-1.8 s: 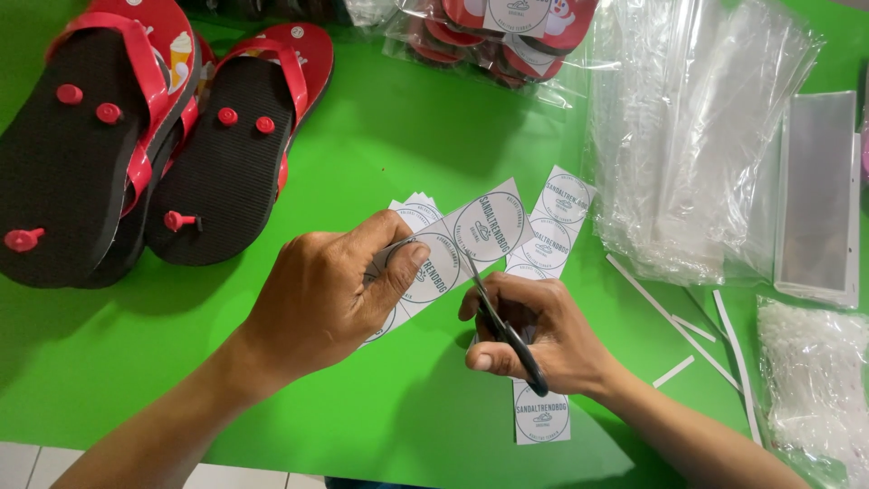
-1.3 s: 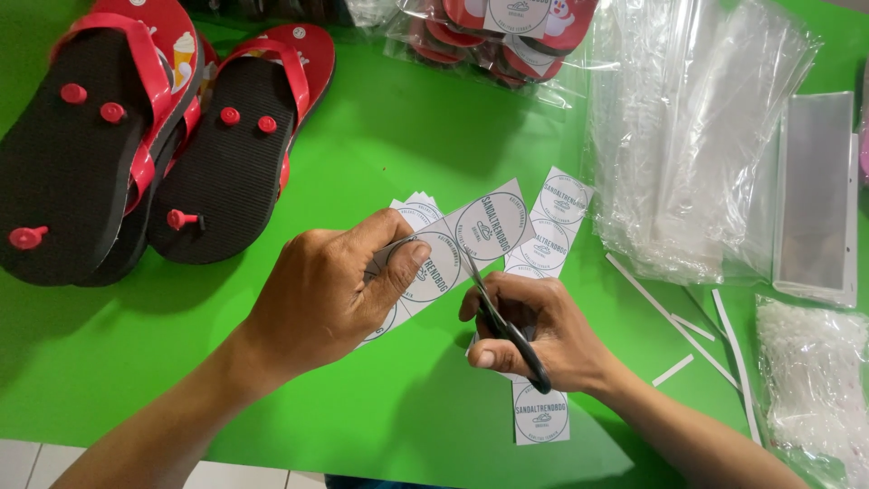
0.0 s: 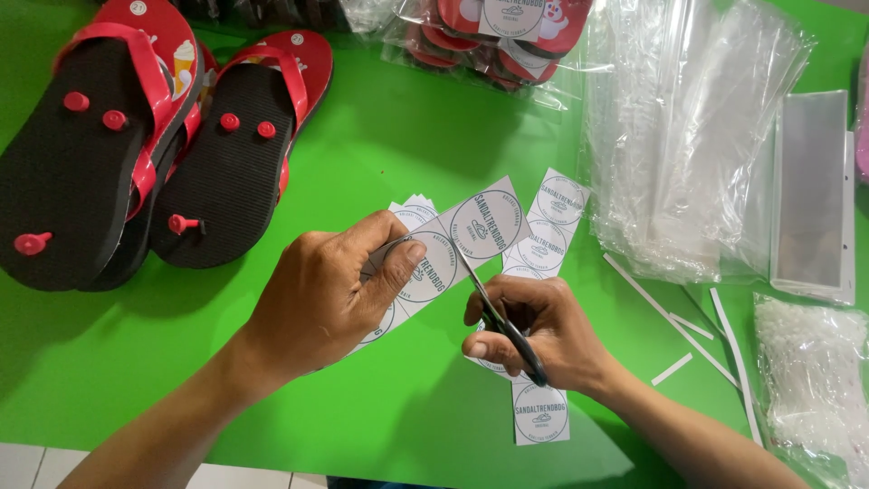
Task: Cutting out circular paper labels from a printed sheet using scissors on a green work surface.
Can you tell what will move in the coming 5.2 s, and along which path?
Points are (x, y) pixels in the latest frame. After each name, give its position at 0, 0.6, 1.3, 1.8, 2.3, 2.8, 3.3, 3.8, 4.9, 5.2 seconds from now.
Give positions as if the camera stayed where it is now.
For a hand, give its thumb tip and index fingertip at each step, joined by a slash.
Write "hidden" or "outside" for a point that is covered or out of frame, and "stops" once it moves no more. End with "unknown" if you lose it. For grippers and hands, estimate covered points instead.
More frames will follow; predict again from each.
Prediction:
black-handled scissors: (497, 318) (497, 316) (495, 315) (496, 314) (495, 315) (492, 313) (490, 309) (483, 301) (540, 223) (548, 259)
paper strip of round printed labels: (429, 264) (430, 263) (433, 270) (437, 276) (436, 277) (435, 277) (435, 276) (429, 268) (425, 257) (415, 242)
left hand: (420, 251)/(402, 263) (420, 251)/(405, 263) (425, 257)/(407, 272) (430, 260)/(406, 277) (430, 262)/(404, 281) (428, 262)/(405, 278) (429, 261)/(408, 278) (423, 252)/(400, 270) (426, 266)/(398, 271) (402, 231)/(380, 259)
right hand: (466, 348)/(472, 333) (464, 349)/(473, 334) (461, 346)/(474, 335) (462, 343)/(469, 329) (459, 340)/(471, 334) (454, 334)/(472, 337) (453, 332)/(484, 332) (447, 322)/(465, 322) (499, 250)/(499, 216) (514, 282)/(508, 239)

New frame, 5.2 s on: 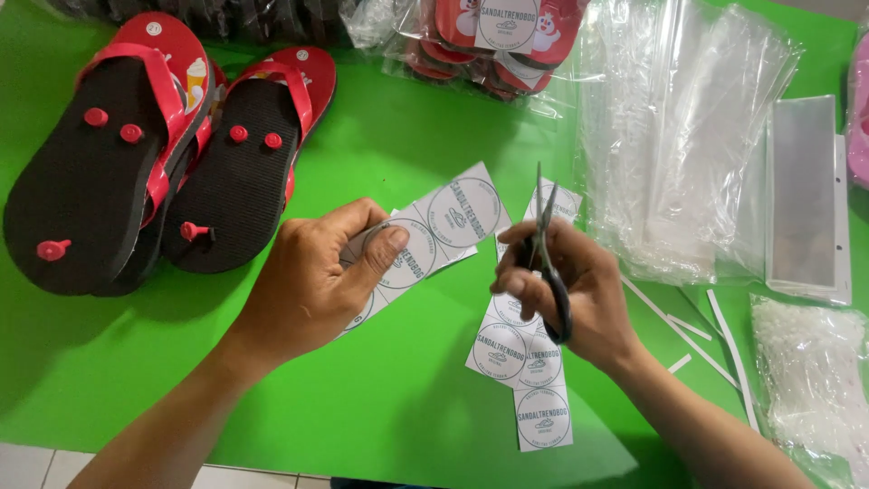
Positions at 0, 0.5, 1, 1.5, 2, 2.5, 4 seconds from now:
black-handled scissors: (543, 261) (494, 333) stops
paper strip of round printed labels: (415, 246) (426, 266) stops
left hand: (402, 235)/(382, 263) (419, 254)/(404, 272) stops
right hand: (511, 283)/(504, 242) (464, 369)/(465, 342) (463, 368)/(464, 342) stops

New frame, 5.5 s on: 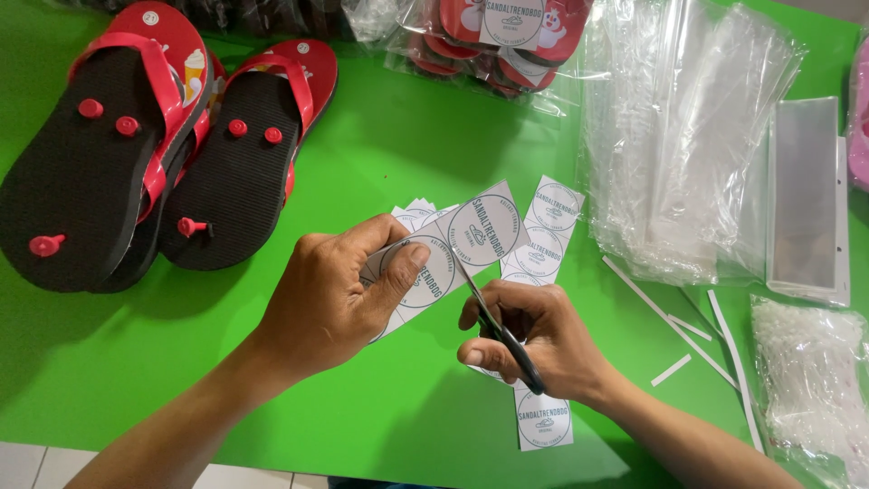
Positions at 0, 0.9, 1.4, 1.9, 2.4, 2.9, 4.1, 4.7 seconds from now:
black-handled scissors: (494, 325) (493, 320) (492, 319) (491, 318) (488, 314) (484, 306) (547, 233) (480, 333)
paper strip of round printed labels: (432, 265) (438, 271) (437, 271) (444, 280) (442, 282) (436, 284) (434, 231) (436, 246)
left hand: (424, 253)/(413, 272) (429, 261)/(413, 277) (429, 261)/(413, 277) (440, 270)/(417, 290) (443, 273)/(421, 290) (440, 267)/(418, 285) (415, 235)/(405, 254) (417, 250)/(407, 269)
right hand: (462, 354)/(467, 338) (460, 351)/(467, 333) (459, 349)/(468, 337) (458, 344)/(499, 346) (455, 344)/(504, 336) (450, 335)/(496, 332) (500, 248)/(509, 221) (451, 367)/(451, 336)

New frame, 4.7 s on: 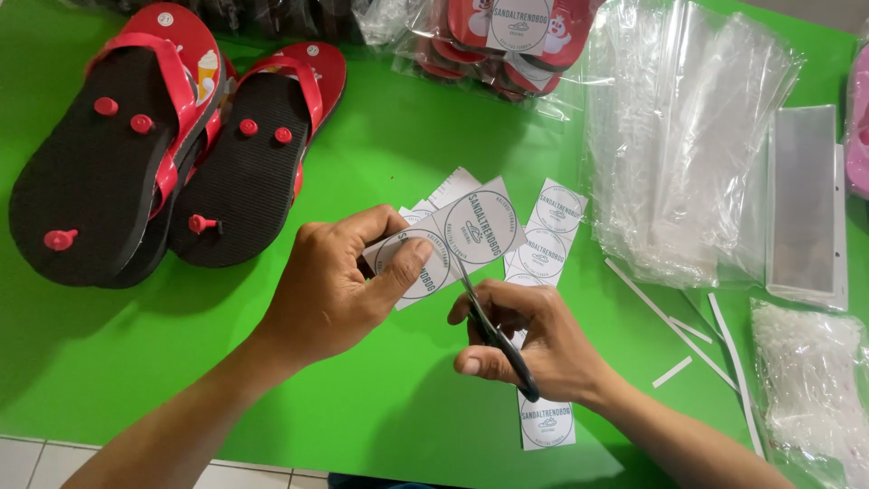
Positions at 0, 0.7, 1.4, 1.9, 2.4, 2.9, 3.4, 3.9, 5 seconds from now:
paper strip of round printed labels: (445, 243) (449, 247) (448, 246) (448, 246) (447, 245) (446, 244) (451, 251) (453, 254) (457, 264)
left hand: (427, 247)/(416, 266) (430, 251)/(421, 266) (429, 249)/(420, 269) (429, 251)/(420, 268) (429, 248)/(423, 266) (427, 247)/(415, 269) (433, 255)/(418, 275) (435, 256)/(417, 280) (443, 266)/(421, 288)
right hand: (460, 363)/(458, 334) (462, 364)/(457, 336) (462, 362)/(459, 335) (462, 360)/(459, 336) (463, 355)/(465, 338) (456, 354)/(468, 339) (458, 351)/(466, 336) (455, 346)/(468, 338) (455, 344)/(481, 343)

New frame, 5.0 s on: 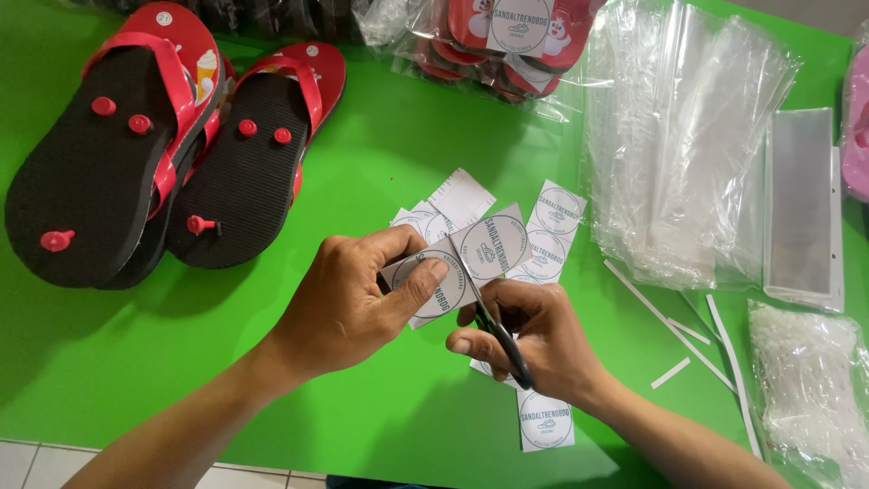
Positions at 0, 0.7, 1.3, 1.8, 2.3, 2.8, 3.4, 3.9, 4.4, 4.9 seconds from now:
black-handled scissors: (487, 318) (484, 316) (483, 315) (494, 302) (566, 318) (556, 325) (544, 344) stops
paper strip of round printed labels: (456, 266) (435, 286) (429, 288) (413, 261) (427, 252) (418, 247) hidden hidden hidden hidden
pile of cut paper labels: (440, 215) (440, 215) (440, 215) (440, 215) (440, 215) (440, 215) (434, 241) (448, 243) (434, 255) (424, 255)
left hand: (443, 268)/(421, 289) (435, 251)/(422, 279) (434, 248)/(421, 276) (406, 215)/(400, 247) (428, 221)/(419, 224) (444, 265)/(405, 208) (442, 270)/(417, 216) (443, 270)/(453, 229) (448, 275)/(423, 211) (415, 278)/(390, 221)
right hand: (454, 346)/(480, 345) (449, 343)/(496, 346) (450, 343)/(480, 341) (452, 330)/(461, 310) (561, 328)/(560, 284) (570, 341)/(555, 279) (490, 202)/(449, 171) (493, 212)/(468, 183) (487, 199)/(481, 193) (482, 239)/(474, 195)

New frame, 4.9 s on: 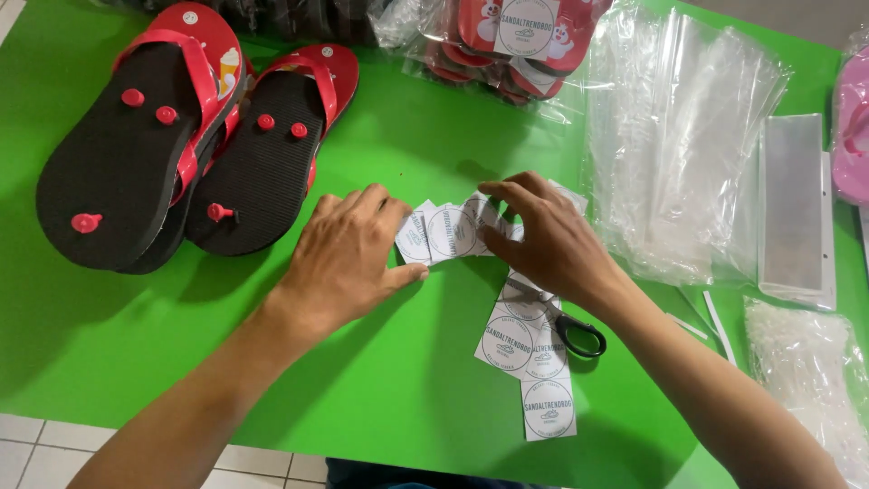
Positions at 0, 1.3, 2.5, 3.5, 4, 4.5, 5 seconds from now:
left hand: (426, 270)/(402, 215) (430, 267)/(433, 190) (434, 256)/(433, 202) (443, 240)/(432, 192) (442, 240)/(432, 187) (433, 212)/(421, 181) (448, 254)/(461, 202)
right hand: (490, 233)/(483, 192) (455, 274)/(436, 213) (458, 244)/(439, 201) (463, 232)/(436, 187) (468, 241)/(468, 161) (453, 213)/(438, 190) (556, 234)/(557, 172)

